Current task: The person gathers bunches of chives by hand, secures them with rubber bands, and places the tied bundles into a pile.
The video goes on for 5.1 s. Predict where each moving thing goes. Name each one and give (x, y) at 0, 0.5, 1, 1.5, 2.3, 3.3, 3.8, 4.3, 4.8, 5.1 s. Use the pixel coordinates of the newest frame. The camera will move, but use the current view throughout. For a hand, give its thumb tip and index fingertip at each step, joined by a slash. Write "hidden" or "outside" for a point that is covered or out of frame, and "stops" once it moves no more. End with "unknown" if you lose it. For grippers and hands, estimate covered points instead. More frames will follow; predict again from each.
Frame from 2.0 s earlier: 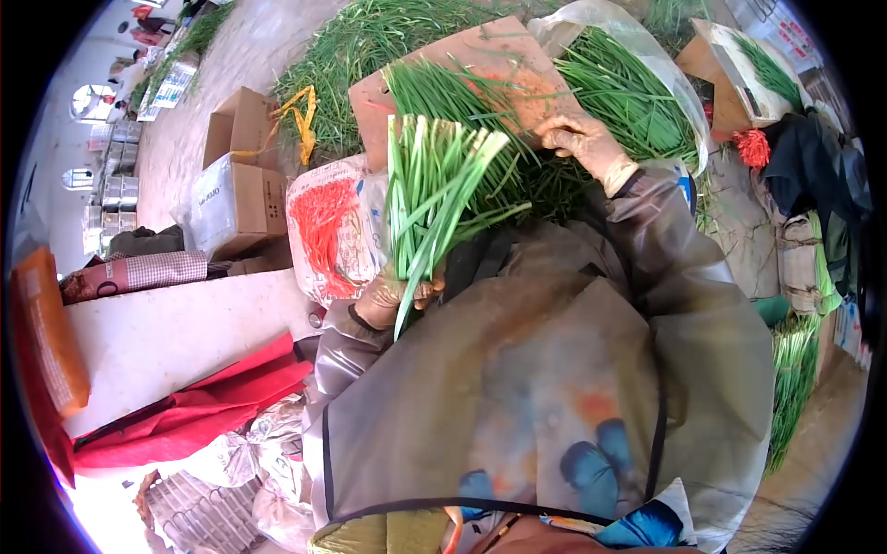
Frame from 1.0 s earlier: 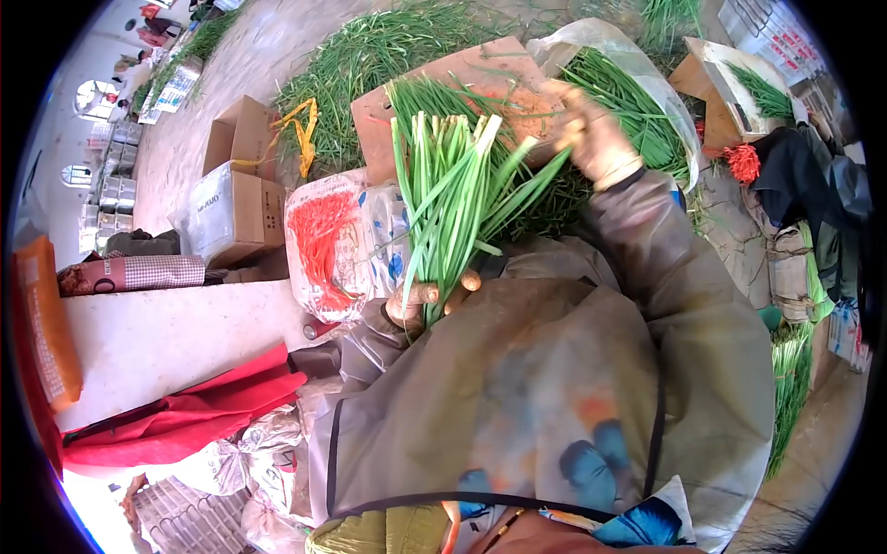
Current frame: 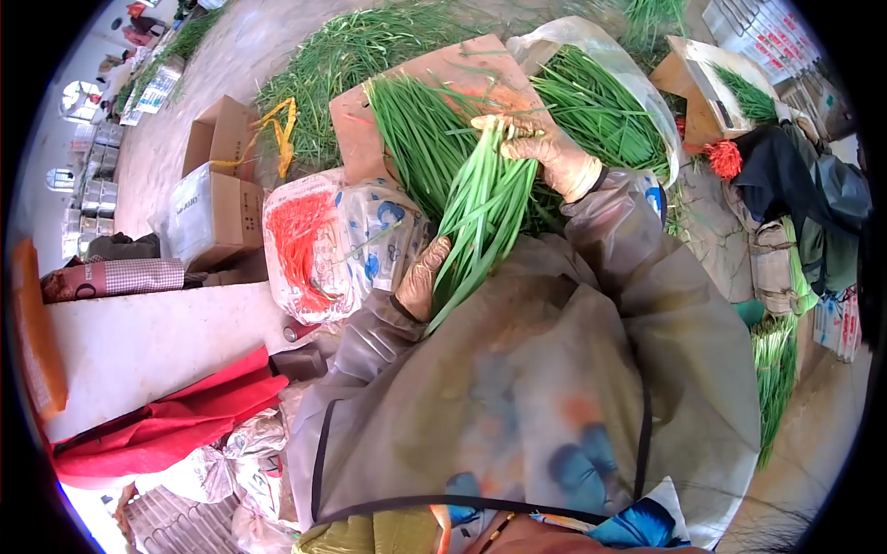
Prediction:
bunch of green chives: (485, 208) (499, 219) (553, 86) (494, 213) (479, 213) (493, 204) (487, 213) (480, 216) stops
left hand: (443, 239)/(474, 236) (463, 262)/(492, 244) (367, 167)/(320, 86) (500, 233)/(526, 179) (468, 209)/(508, 178) (473, 208)/(520, 189) (482, 228)/(502, 208) (446, 216)/(482, 200) (457, 229)/(485, 199) (481, 226)/(470, 182)
right hand: (509, 144)/(483, 122) (486, 159)/(475, 147) (493, 32)/(483, 13) (487, 109)/(487, 78) (503, 95)/(504, 92) (492, 109)/(485, 78) (555, 51)/(543, 38) (492, 154)/(467, 123) (643, 55)/(643, 49) (492, 110)/(496, 96)

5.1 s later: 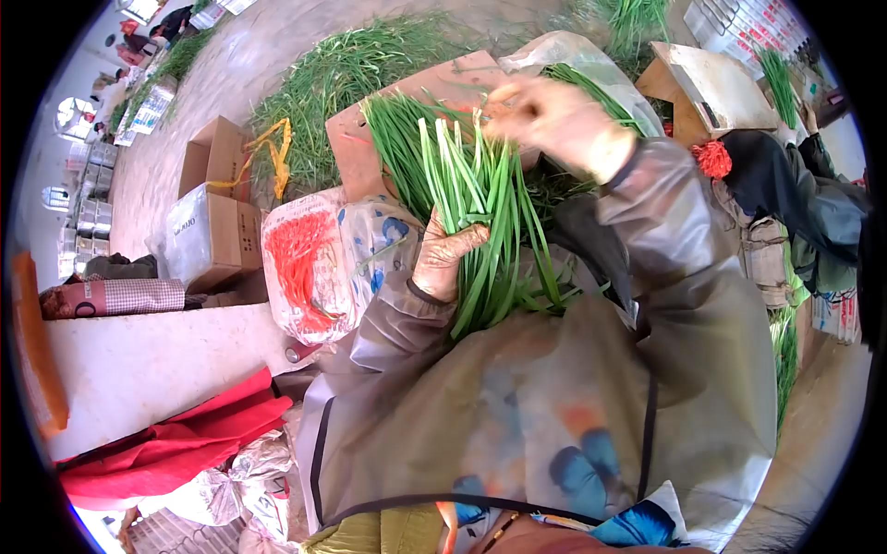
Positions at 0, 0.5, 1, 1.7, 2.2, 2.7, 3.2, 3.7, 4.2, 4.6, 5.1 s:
bunch of green chives: (485, 222) (475, 224) (474, 230) (481, 217) (440, 235) (459, 140) (471, 130) (430, 117) (418, 119) (424, 200) (441, 141)
left hand: (488, 237)/(475, 195) (456, 251)/(475, 214) (443, 242)/(493, 235) (495, 242)/(457, 188) (406, 170)/(428, 144) (483, 62)/(494, 53) (461, 35)/(466, 23) (399, 38)/(401, 28) (295, 61)/(303, 47) (372, 165)/(395, 171) (379, 132)/(367, 141)
right hand: (495, 125)/(498, 111) (544, 81)/(534, 69) (496, 103)/(487, 110) (465, 212)/(462, 199) (425, 246)/(420, 204) (506, 147)/(499, 91) (501, 157)/(501, 146) (551, 146)/(542, 143) (566, 58)/(559, 47) (427, 237)/(438, 168) (417, 110)/(427, 96)

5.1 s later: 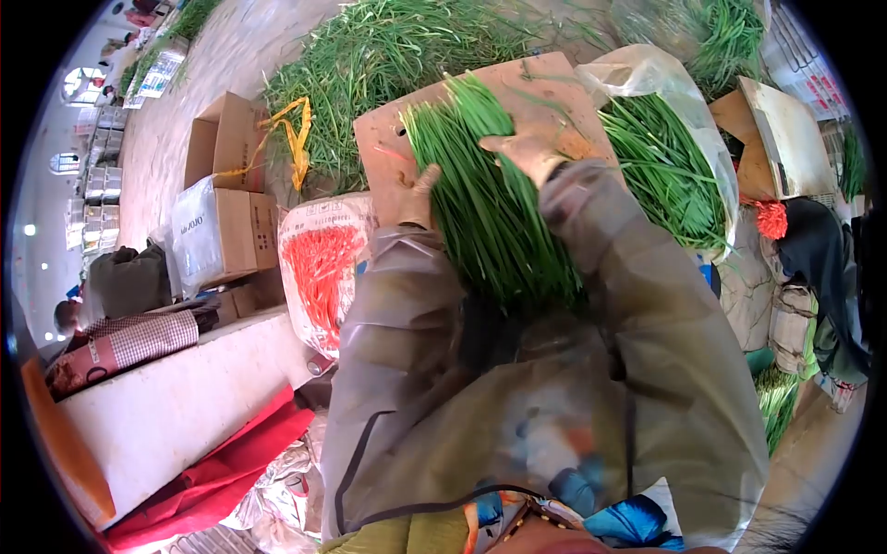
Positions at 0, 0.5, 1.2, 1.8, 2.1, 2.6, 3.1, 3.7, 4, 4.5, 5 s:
bunch of green chives: (506, 187) (465, 166) (462, 189) (462, 194) (466, 192) (470, 193) (483, 188) (476, 191) (483, 191) stops
red tie band: (392, 151) (392, 151) (396, 164) (429, 142) (453, 128) (471, 134) (487, 140) (482, 139) (492, 141) (494, 139) (488, 146)
left hand: (427, 166)/(409, 168) (489, 181)/(428, 167) (403, 165)/(400, 161) (444, 147)/(446, 144) (448, 148)/(446, 136) (491, 136)/(495, 131) (476, 135)/(478, 131) (478, 136)/(478, 133) stops
right hand: (481, 143)/(493, 118) (442, 170)/(490, 129) (447, 173)/(490, 130) (448, 174)/(490, 130) (452, 173)/(494, 129) (453, 176)/(487, 133) (497, 125)/(505, 122) (482, 146)/(481, 142) (503, 112)/(500, 107) (516, 140)/(518, 135) (493, 149)/(489, 145)

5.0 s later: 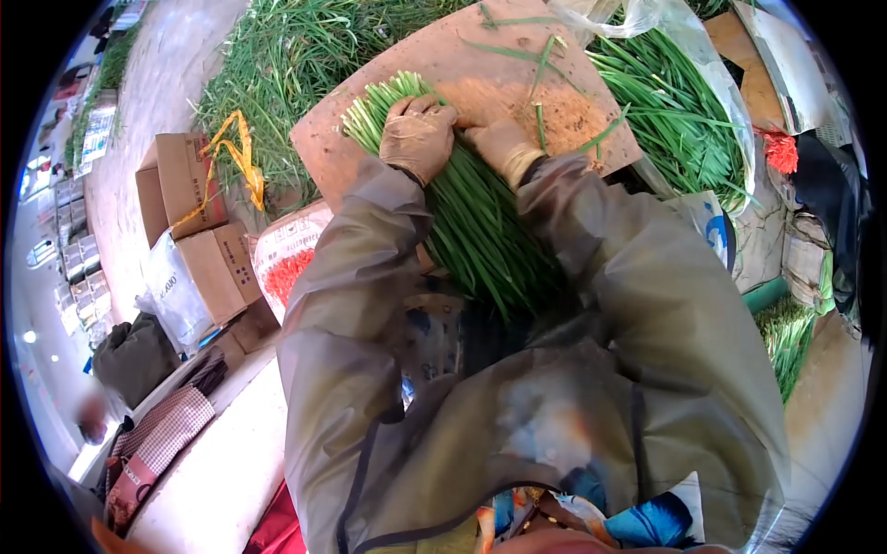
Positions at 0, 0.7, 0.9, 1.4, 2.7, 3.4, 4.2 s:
bunch of green chives: (464, 194) (464, 196) (461, 198) (455, 191) (450, 191) (449, 202) (451, 209)
red tie band: (459, 129) (448, 127) (431, 131) (440, 108) (433, 112) (420, 123) (411, 139)
left hand: (450, 123)/(450, 117) (427, 136)/(434, 122) (420, 140)/(424, 128) (434, 118)/(427, 112) (429, 115)/(416, 91) (445, 139)/(405, 105) (417, 177)/(414, 159)
right hand: (466, 127)/(460, 122) (462, 107)/(468, 97) (437, 95)/(443, 91) (434, 109)/(425, 99) (439, 110)/(434, 107) (428, 96)/(425, 101) (402, 100)/(406, 91)

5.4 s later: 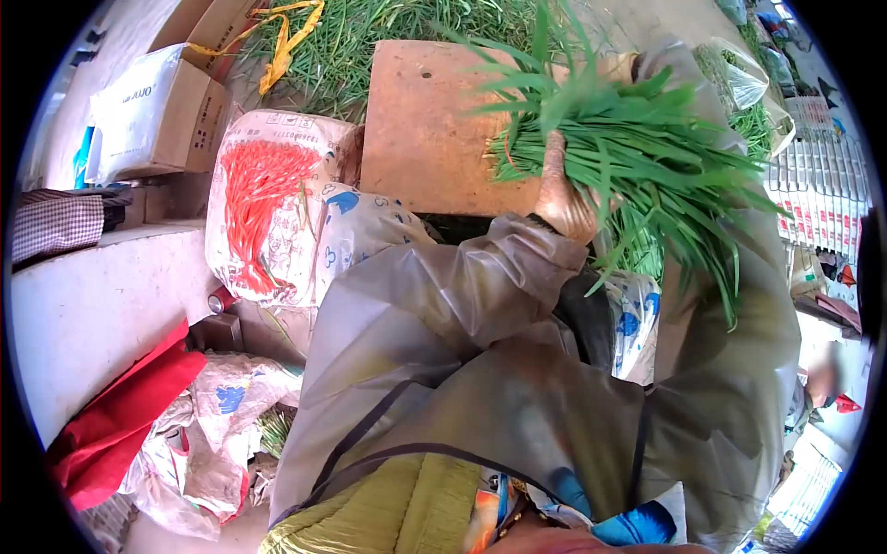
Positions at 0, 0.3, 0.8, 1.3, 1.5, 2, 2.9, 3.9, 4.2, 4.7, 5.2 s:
bunch of green chives: (624, 150) (616, 197) (492, 180) (519, 173) (500, 155) (484, 153) (643, 276) (611, 288) (598, 297) (618, 273) (672, 326)
red tie band: (509, 150) (516, 104) (527, 180) (541, 171) (549, 168) (561, 225) (575, 378) (568, 364) (555, 373) (578, 349) (622, 370)
left hand: (552, 133)/(595, 128) (612, 187)/(623, 175) (432, 191)/(432, 152) (516, 188)/(527, 120) (525, 188)/(537, 122) (510, 163)/(504, 130) (596, 382)/(605, 274) (592, 308)/(601, 280) (567, 311)/(585, 283) (625, 317)/(611, 262) (556, 348)/(567, 303)
right hand: (636, 160)/(626, 145) (622, 170)/(625, 147) (478, 255)/(471, 256) (542, 204)/(541, 206) (553, 188)/(545, 189) (522, 94)/(514, 106) (646, 283)/(630, 255) (694, 353)/(695, 344) (669, 353)/(673, 339) (575, 344)/(617, 291) (688, 409)/(637, 386)

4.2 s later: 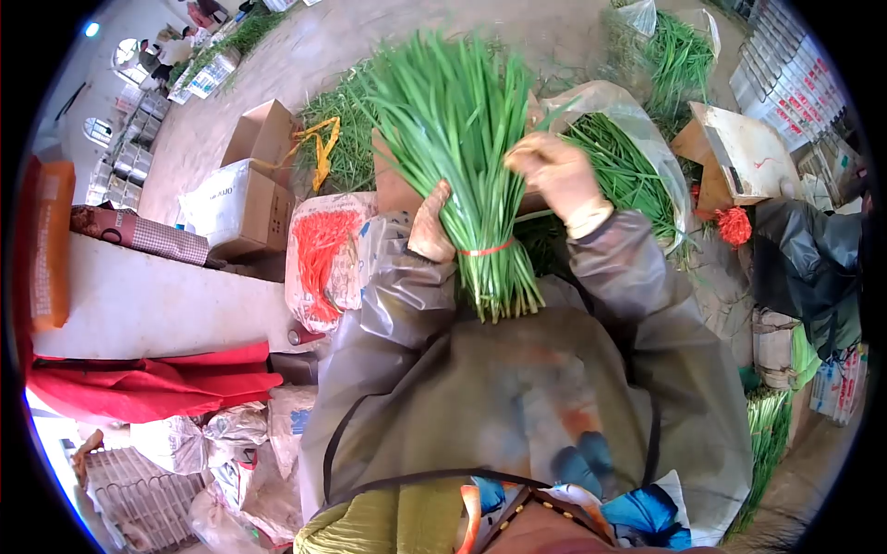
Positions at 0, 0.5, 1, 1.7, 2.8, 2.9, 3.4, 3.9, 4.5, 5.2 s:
bunch of green chives: (471, 173) (471, 151) (519, 151) (455, 151) (204, 286) (207, 292) (247, 308) (321, 258) (414, 263) (431, 261)
red tie band: (486, 251) (494, 224) (512, 208) (483, 266) (296, 342) (296, 349) hidden hidden hidden hidden
single chive leaf: hidden hidden hidden hidden hidden hidden hidden hidden (557, 280) (529, 289)
left hand: (442, 182)/(462, 171) (476, 164)/(473, 152) (450, 210)/(474, 198) (434, 186)/(445, 161) (232, 312)/(217, 293) (235, 317)/(219, 299) (267, 347)/(252, 329) (336, 322)/(318, 297) (369, 289)/(371, 280) (401, 292)/(387, 269)
right hand: (512, 161)/(510, 152) (484, 218)/(507, 175) (562, 186)/(507, 197) (501, 133)/(505, 105) (158, 307)/(129, 286) (172, 299)/(163, 274) (270, 193)/(270, 183) (288, 315)/(280, 312) (440, 267)/(440, 275) (451, 266)/(451, 250)

